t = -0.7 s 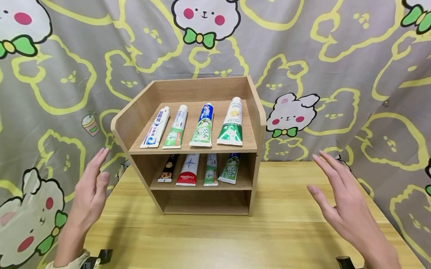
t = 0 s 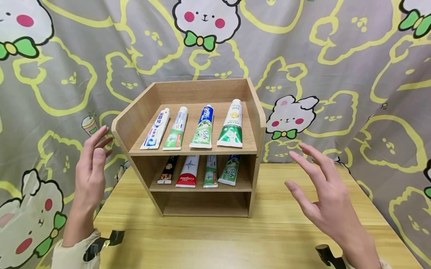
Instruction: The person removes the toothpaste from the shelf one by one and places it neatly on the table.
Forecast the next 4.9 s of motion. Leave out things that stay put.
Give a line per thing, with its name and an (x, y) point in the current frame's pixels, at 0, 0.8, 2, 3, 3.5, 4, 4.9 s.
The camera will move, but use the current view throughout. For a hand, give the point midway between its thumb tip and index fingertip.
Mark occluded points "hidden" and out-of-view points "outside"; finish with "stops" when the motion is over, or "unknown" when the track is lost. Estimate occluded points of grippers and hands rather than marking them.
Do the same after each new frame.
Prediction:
white and dark green fe toothpaste tube: (232, 125) (232, 125) (232, 125) (228, 122) (229, 112) (224, 112) (227, 124)
left hand: (101, 138) (106, 117) (119, 114) stops
right hand: (292, 169) (251, 152) (216, 129) (220, 130) (226, 121) (220, 128) (228, 143)

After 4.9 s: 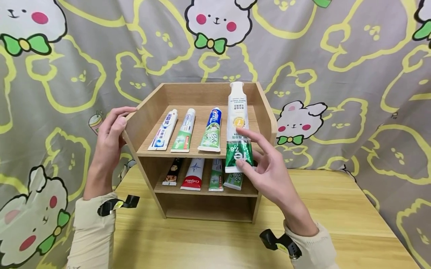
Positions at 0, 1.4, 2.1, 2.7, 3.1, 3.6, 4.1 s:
white and dark green fe toothpaste tube: (238, 128) (293, 140) (296, 150) (293, 153) (292, 157) (289, 163) (286, 170)
right hand: (238, 147) (296, 168) (300, 171) (296, 169) (294, 169) (292, 173) (290, 178)

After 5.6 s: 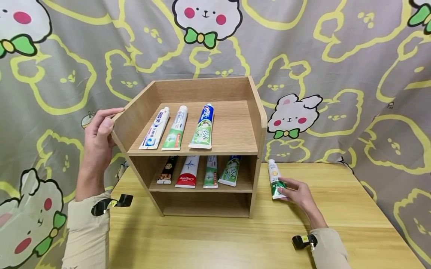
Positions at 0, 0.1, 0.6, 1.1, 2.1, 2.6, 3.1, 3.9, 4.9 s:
right hand: (280, 186) (280, 187) (280, 190) (283, 191) (287, 173) (291, 168) (291, 169) (257, 176) (201, 129)

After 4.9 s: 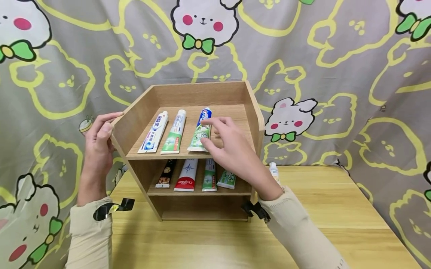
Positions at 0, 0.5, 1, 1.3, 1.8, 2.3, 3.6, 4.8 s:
blue and green Crest toothpaste tube: (202, 129) (201, 129) (203, 131) (208, 125) (211, 119) (215, 123) (239, 137) (297, 155)
right hand: (200, 132) (193, 137) (197, 136) (204, 133) (206, 136) (213, 141) (239, 166) (299, 177)

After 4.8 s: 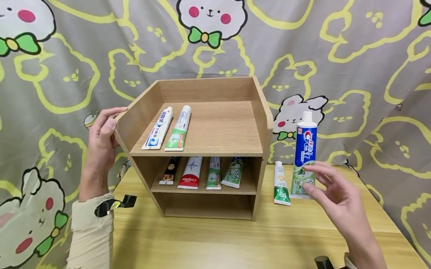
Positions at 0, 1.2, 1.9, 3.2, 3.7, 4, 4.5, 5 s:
blue and green Crest toothpaste tube: hidden (313, 161) (305, 170) (299, 183) stops
right hand: (308, 178) (314, 171) (308, 179) (304, 189) (305, 192) (305, 192) (307, 192) (309, 185)

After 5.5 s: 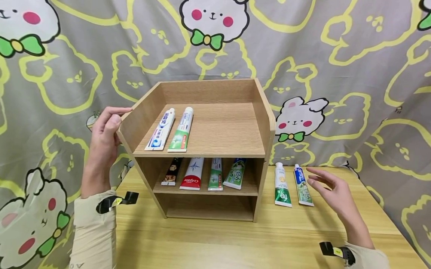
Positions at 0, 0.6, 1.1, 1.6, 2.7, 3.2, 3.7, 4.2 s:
right hand: (310, 175) (314, 172) (301, 184) (269, 193) (201, 152) (184, 137) (172, 133) (172, 137)

